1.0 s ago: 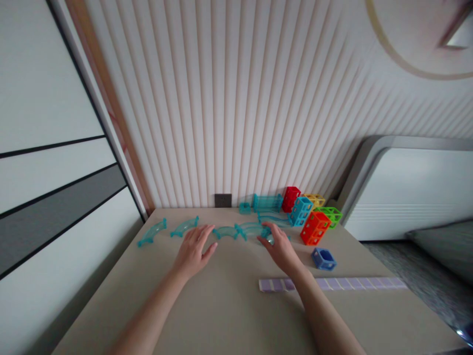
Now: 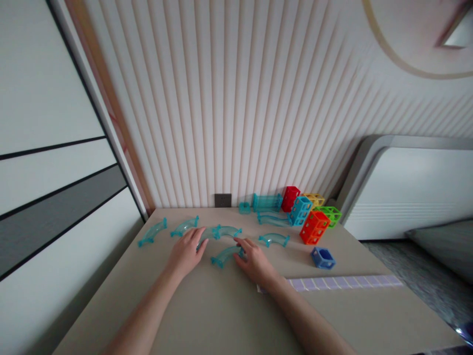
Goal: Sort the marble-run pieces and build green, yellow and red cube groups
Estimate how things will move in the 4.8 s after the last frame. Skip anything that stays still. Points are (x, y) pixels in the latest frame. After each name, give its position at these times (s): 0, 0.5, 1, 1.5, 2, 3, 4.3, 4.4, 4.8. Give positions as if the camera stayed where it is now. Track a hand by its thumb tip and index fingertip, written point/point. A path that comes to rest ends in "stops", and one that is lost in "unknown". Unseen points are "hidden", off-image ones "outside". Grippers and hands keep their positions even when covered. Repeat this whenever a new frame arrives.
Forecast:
clear teal curved track: (202, 235) (198, 234) (176, 230) (165, 261) (160, 258) (147, 261) stops
clear teal curved track: (227, 254) (220, 264) (216, 268) stops
clear teal curved track: (274, 239) (274, 239) (274, 239) (268, 239) (215, 246) (195, 240) stops
orange cube: (319, 220) (319, 220) (319, 220) (319, 220) (319, 220) (319, 220) (244, 230) (246, 234) (253, 234)
orange cube: (313, 230) (313, 230) (313, 230) (313, 230) (313, 230) hidden (235, 240) (236, 244) (243, 245)
orange cube: (309, 238) (309, 238) (309, 238) (309, 238) (309, 238) hidden (228, 252) (228, 254) (226, 258)
left hand: (206, 239)/(207, 229) (199, 238)/(199, 231) (178, 231)/(174, 224) (161, 266)/(165, 255) (160, 261)/(161, 253) (171, 262)/(175, 250) (234, 252)/(230, 230) (233, 254)/(230, 233) (230, 261)/(229, 239)
right hand: (236, 255)/(232, 239) (231, 268)/(224, 254) (257, 238)/(256, 230) (262, 242)/(258, 237) (214, 248)/(208, 240) (291, 218)/(301, 204) (237, 240)/(248, 220) (238, 243)/(247, 224) (253, 236)/(250, 231)

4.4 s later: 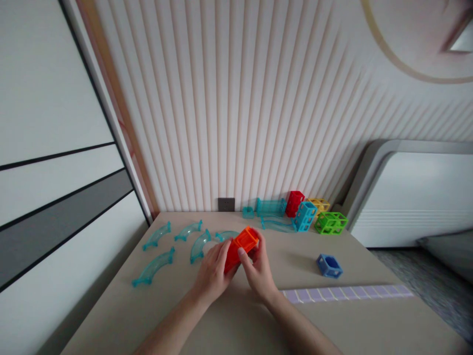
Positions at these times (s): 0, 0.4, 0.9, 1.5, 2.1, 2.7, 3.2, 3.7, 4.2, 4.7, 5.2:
orange cube: (249, 240) (257, 239) (261, 240) (258, 243) (226, 214) (221, 217) stops
orange cube: (239, 249) (246, 250) (247, 250) (242, 261) (237, 259) (237, 261) (226, 249) (251, 236) (251, 245) stops
orange cube: (231, 260) (229, 264) (234, 288) (236, 290) (232, 289) (232, 291) (228, 275) (231, 275) (202, 254) (129, 254) (136, 255)
left hand: (236, 260)/(233, 238) (233, 267)/(233, 244) (240, 284)/(239, 256) (238, 262)/(244, 259) (231, 262)/(239, 258) (233, 266)/(243, 259) (224, 253)/(229, 246) (235, 263)/(238, 255) (210, 252)/(208, 240) (140, 248)/(134, 246) (147, 250)/(142, 248)
right hand: (241, 248)/(250, 229) (256, 242)/(253, 236) (259, 246)/(264, 231) (252, 253)/(262, 236) (225, 221)/(228, 208) (220, 227)/(225, 215) (238, 230)/(231, 227) (252, 238)/(253, 224) (250, 246)/(252, 238) (248, 250)/(248, 237) (290, 243)/(292, 233)

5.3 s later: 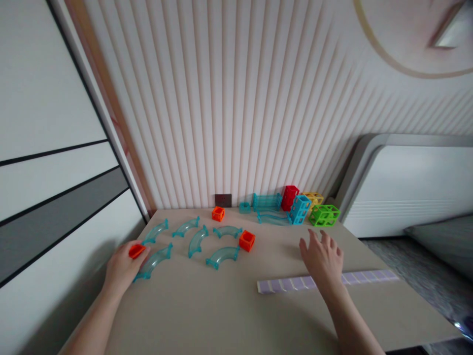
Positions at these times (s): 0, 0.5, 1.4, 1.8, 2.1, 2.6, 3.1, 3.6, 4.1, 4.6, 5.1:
dark blue cube: (314, 255) (261, 255) (185, 263) stops
turquoise cube: (302, 202) (302, 202) (302, 202) (302, 202) (303, 204) (273, 208) (238, 243) (243, 241) (242, 241) (243, 243) (248, 238)
turquoise cube: (299, 211) (299, 211) (299, 211) (299, 211) (297, 212) (262, 220) (232, 261) (232, 259) (232, 259) (232, 261) (235, 255)
turquoise cube: (296, 219) (296, 219) (296, 219) (295, 219) (294, 219) (254, 231) (230, 278) (227, 278) (227, 275) (228, 282) (224, 281)
left hand: (147, 246)/(142, 244) (151, 245)/(147, 241) (147, 242)/(146, 238) (189, 251)/(196, 248) (235, 272)/(245, 270) (234, 267)/(234, 244) (233, 265)/(231, 243) (228, 260)/(230, 240) (231, 260)/(232, 240) (230, 257)/(226, 235) (234, 257)/(233, 244)
right hand: (303, 240)/(307, 231) (261, 255)/(256, 243) (232, 233)/(226, 230) (296, 205)/(308, 195) (298, 208)/(311, 201) (268, 217)/(267, 212) (238, 259)/(238, 241) (249, 249)/(241, 244) (241, 252)/(242, 238) (237, 256)/(242, 237) (243, 251)/(248, 236)

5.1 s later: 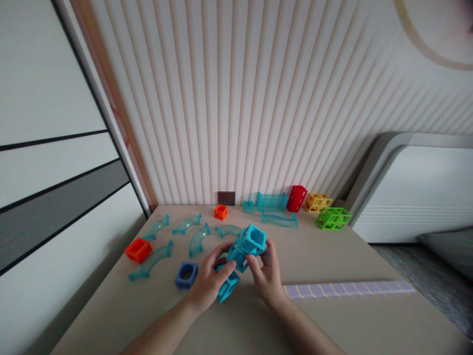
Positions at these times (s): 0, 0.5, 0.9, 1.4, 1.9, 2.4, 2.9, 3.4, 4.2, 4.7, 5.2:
turquoise cube: (253, 241) (262, 235) (248, 237) (241, 241) (221, 235) (220, 235) stops
turquoise cube: (239, 258) (218, 241) (214, 240) (210, 240) (204, 240) (205, 240) (203, 240) (202, 240) (233, 264) (228, 259) (191, 219)
turquoise cube: (226, 286) (215, 276) (211, 276) (208, 275) (205, 273) (206, 275) (204, 274) (203, 274) (223, 299) (220, 297) (181, 240)
left hand: (237, 261)/(236, 246) (211, 248)/(217, 243) (205, 247)/(213, 247) (201, 245)/(210, 247) (195, 243)/(207, 243) (195, 245)/(209, 248) (194, 246)/(207, 252) (194, 245)/(208, 246) (221, 268)/(231, 255) (217, 266)/(225, 249) (186, 224)/(181, 213)
right hand: (247, 254)/(253, 239) (257, 245)/(263, 232) (250, 247)/(254, 232) (242, 250)/(246, 232) (220, 241)/(218, 227) (214, 242)/(215, 231) (214, 242)/(219, 230) (215, 242)/(219, 232) (220, 242)/(217, 225) (220, 241)/(219, 221) (217, 224)/(216, 213)

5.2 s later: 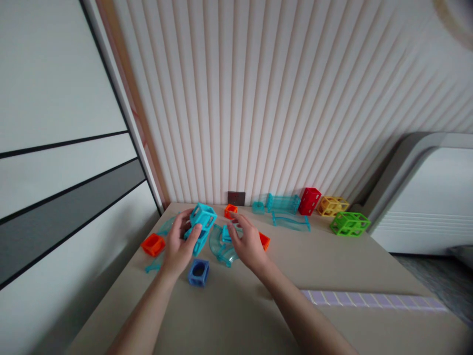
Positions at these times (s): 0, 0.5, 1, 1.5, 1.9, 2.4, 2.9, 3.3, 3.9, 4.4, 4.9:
turquoise cube: (204, 218) (204, 218) (213, 201) (210, 205) stops
clear teal wavy track: (291, 221) (291, 221) (291, 221) (291, 221) (291, 221) (291, 221) (284, 220) (286, 221) (247, 253) (245, 250) (246, 249)
clear teal wavy track: (291, 224) (291, 224) (291, 224) (291, 224) (291, 224) (291, 224) (284, 223) (286, 224) (257, 260) (266, 260) (268, 260)
left hand: (200, 223)/(194, 211) (204, 225)/(200, 216) (204, 225)/(202, 229) (208, 226)/(208, 231) (207, 228)/(209, 230) (205, 230)/(209, 228) (204, 231)/(207, 227) (200, 228)/(204, 221) (243, 268)/(248, 252) (237, 264)/(246, 251) (234, 261)/(242, 248)
right hand: (229, 224)/(227, 212) (204, 221)/(203, 212) (212, 205)/(211, 197) unknown

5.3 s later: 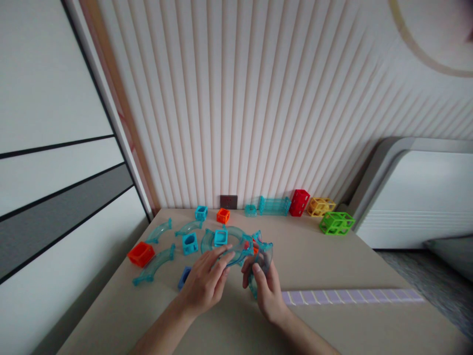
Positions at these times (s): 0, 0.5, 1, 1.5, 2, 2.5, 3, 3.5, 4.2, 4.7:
clear teal wavy track: (236, 254) (235, 255) (236, 256) (235, 256) (236, 256) (195, 237) (181, 207) (184, 209) (189, 213) hidden
clear teal wavy track: (260, 265) (262, 263) (262, 263) (261, 264) (260, 263) (239, 269) (224, 273) (224, 272) (221, 266) (228, 269)
left hand: (224, 267)/(234, 254) (223, 267)/(232, 254) (225, 267)/(233, 254) (224, 267)/(232, 254) (222, 267)/(230, 253) (197, 244)/(192, 233) (179, 218)/(178, 213) (182, 214)/(181, 215) (186, 218)/(183, 217) (196, 215)/(195, 213)
right hand: (257, 263)/(247, 259) (261, 259)/(253, 250) (257, 260)/(250, 259) (256, 263)/(251, 261) (253, 265)/(254, 249) unknown

